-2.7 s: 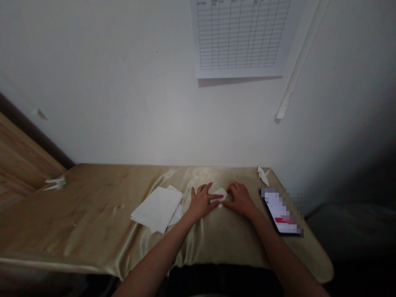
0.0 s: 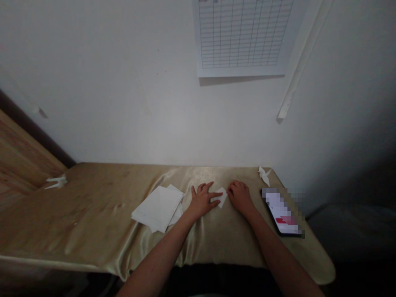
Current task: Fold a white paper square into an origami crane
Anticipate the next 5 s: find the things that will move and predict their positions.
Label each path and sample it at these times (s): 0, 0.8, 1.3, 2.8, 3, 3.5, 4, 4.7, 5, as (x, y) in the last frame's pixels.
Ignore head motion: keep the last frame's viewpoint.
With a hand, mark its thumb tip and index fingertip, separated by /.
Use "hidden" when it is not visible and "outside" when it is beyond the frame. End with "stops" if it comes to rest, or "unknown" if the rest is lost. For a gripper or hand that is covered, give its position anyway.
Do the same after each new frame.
left hand: (219, 203)/(222, 195) (219, 208)/(220, 197) (217, 202)/(216, 199) (215, 196)/(215, 194) (215, 196)/(216, 194) (216, 197)/(215, 197) (218, 200)/(217, 196) stops
right hand: (229, 192)/(228, 192) (224, 199)/(222, 194) (225, 198)/(220, 196) (224, 200)/(222, 198) stops

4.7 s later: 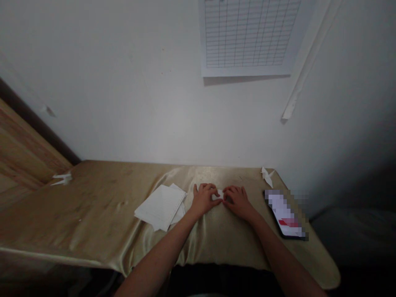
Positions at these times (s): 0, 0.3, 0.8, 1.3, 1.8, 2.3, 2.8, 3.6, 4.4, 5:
left hand: (221, 202)/(219, 198) (220, 201)/(219, 197) (217, 197)/(218, 196) (213, 195)/(218, 195) (216, 198)/(219, 194) (220, 205)/(218, 199) (224, 214)/(219, 198) (219, 201)/(217, 195) (217, 199)/(219, 197) (224, 213)/(220, 197)
right hand: (225, 201)/(224, 200) (225, 202)/(224, 200) (229, 204)/(224, 202) (232, 207)/(225, 202) (230, 201)/(223, 197) stops

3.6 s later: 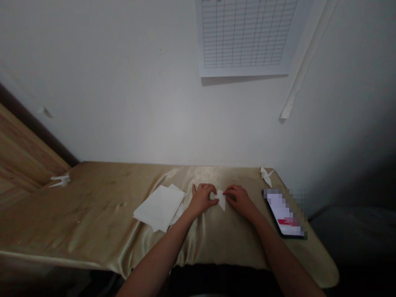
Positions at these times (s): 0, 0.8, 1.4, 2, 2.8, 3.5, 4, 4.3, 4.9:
left hand: (218, 201)/(216, 195) (216, 199)/(218, 197) (223, 213)/(219, 197) (219, 205)/(219, 196) (218, 204)/(219, 195) (219, 205)/(220, 192) (220, 201)/(219, 192) stops
right hand: (227, 197)/(223, 196) (227, 198)/(223, 195) (227, 199)/(223, 195) (227, 197)/(224, 195) (225, 212)/(223, 191) (227, 197)/(224, 192) stops

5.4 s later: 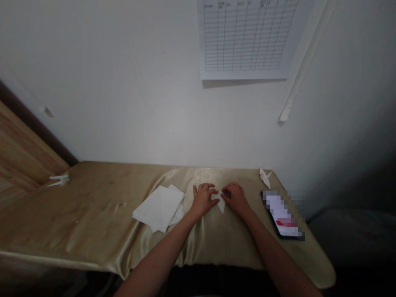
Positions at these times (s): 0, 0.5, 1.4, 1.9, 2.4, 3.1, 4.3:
right hand: (223, 194)/(222, 193) (224, 195)/(223, 196) (225, 198)/(220, 201) (226, 199)/(221, 201) (225, 200)/(224, 199) stops

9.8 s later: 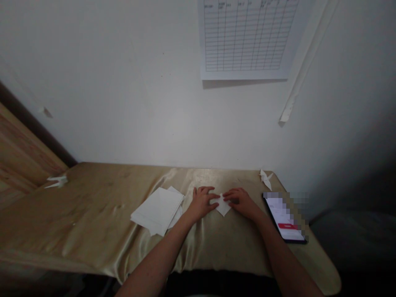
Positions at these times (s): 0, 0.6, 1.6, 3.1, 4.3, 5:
left hand: (218, 206)/(220, 198) (219, 211)/(221, 207) (220, 204)/(221, 204) (219, 204)/(220, 196) stops
right hand: (231, 204)/(224, 202) (229, 206)/(224, 204) (226, 211)/(225, 205) (228, 201)/(224, 196) (228, 199)/(223, 190) (224, 197)/(223, 191)

